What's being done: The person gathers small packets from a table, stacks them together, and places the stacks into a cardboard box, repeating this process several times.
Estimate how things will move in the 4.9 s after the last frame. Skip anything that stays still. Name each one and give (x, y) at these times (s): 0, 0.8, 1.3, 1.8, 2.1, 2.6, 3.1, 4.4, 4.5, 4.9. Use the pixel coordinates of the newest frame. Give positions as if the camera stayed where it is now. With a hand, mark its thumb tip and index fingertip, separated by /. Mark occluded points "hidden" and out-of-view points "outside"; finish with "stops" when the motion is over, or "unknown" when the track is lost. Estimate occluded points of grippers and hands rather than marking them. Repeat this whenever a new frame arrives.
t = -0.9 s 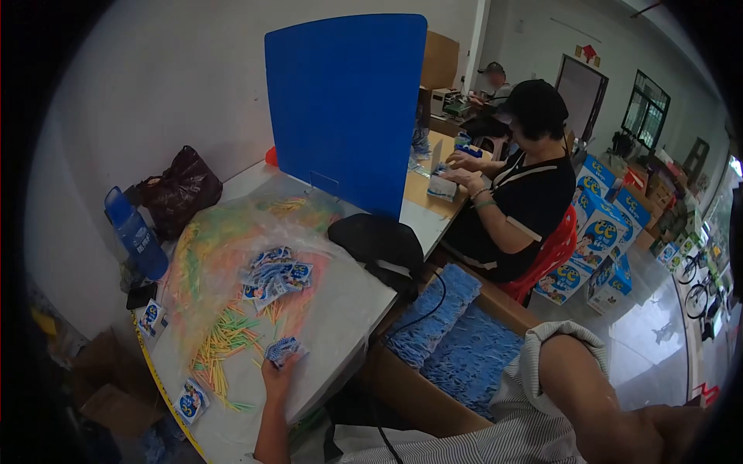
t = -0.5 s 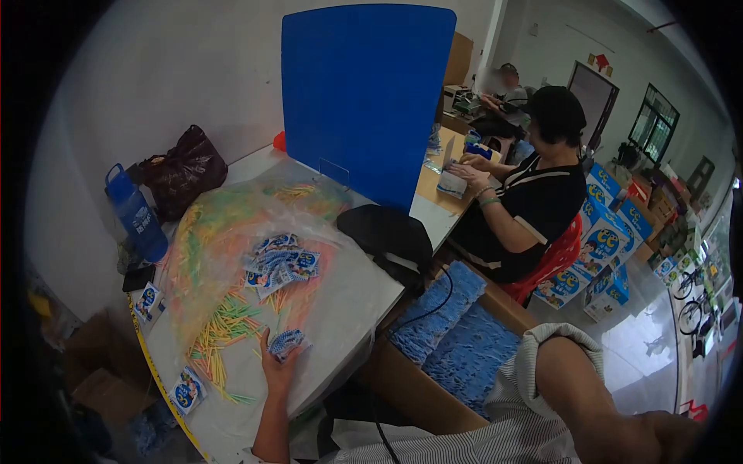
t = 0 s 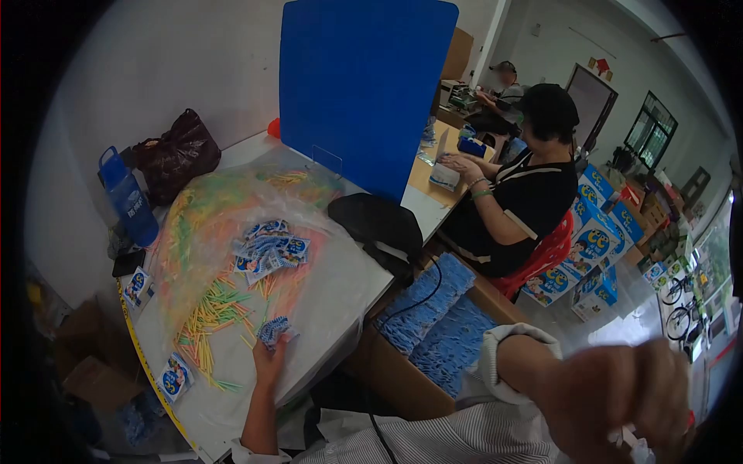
stack of small blue and white packets: (275, 333) (305, 301) (303, 312) (260, 311) (242, 322) (256, 322) (250, 322) (264, 335) (270, 330) (283, 303)
left hand: (284, 336)/(280, 325) (302, 324)/(285, 307) (304, 325)/(290, 308) (270, 321)/(264, 315) (249, 328)/(244, 321) (260, 334)/(249, 316) (255, 333)/(242, 315) (272, 345)/(269, 328) (282, 349)/(279, 330) (291, 315)/(275, 299)
right hand: (596, 423)/(611, 415) (304, 308)/(301, 294) (307, 320)/(303, 306) (268, 301)/(263, 288) (264, 262)/(253, 254) (251, 292)/(249, 292) (245, 245)/(241, 240) (281, 305)/(277, 299) (286, 316)/(280, 310) (300, 295)/(294, 285)

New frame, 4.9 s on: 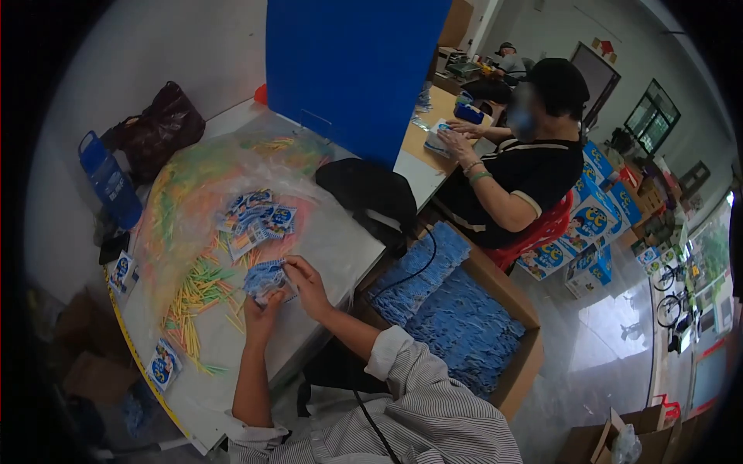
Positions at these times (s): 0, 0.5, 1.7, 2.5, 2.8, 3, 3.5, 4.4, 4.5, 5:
stack of small blue and white packets: (267, 281) (278, 283) (280, 282) (284, 278) (287, 282) (286, 282) (285, 280) (309, 293) (314, 287) (438, 269)
left hand: (276, 293)/(258, 276) (287, 297)/(267, 278) (288, 296)/(275, 279) (292, 295)/(278, 281) (291, 297)/(277, 281) (290, 296)/(277, 280) (290, 295)/(280, 282) (309, 313)/(295, 293) (313, 312)/(298, 292) (288, 309)/(276, 286)
right hand: (285, 271)/(278, 260) (302, 263)/(280, 267) (300, 264)/(282, 269) (307, 264)/(291, 268) (305, 267)/(293, 275) (308, 266)/(292, 274) (307, 271)/(296, 265) (315, 312)/(308, 286) (318, 308)/(312, 286) (430, 278)/(433, 270)

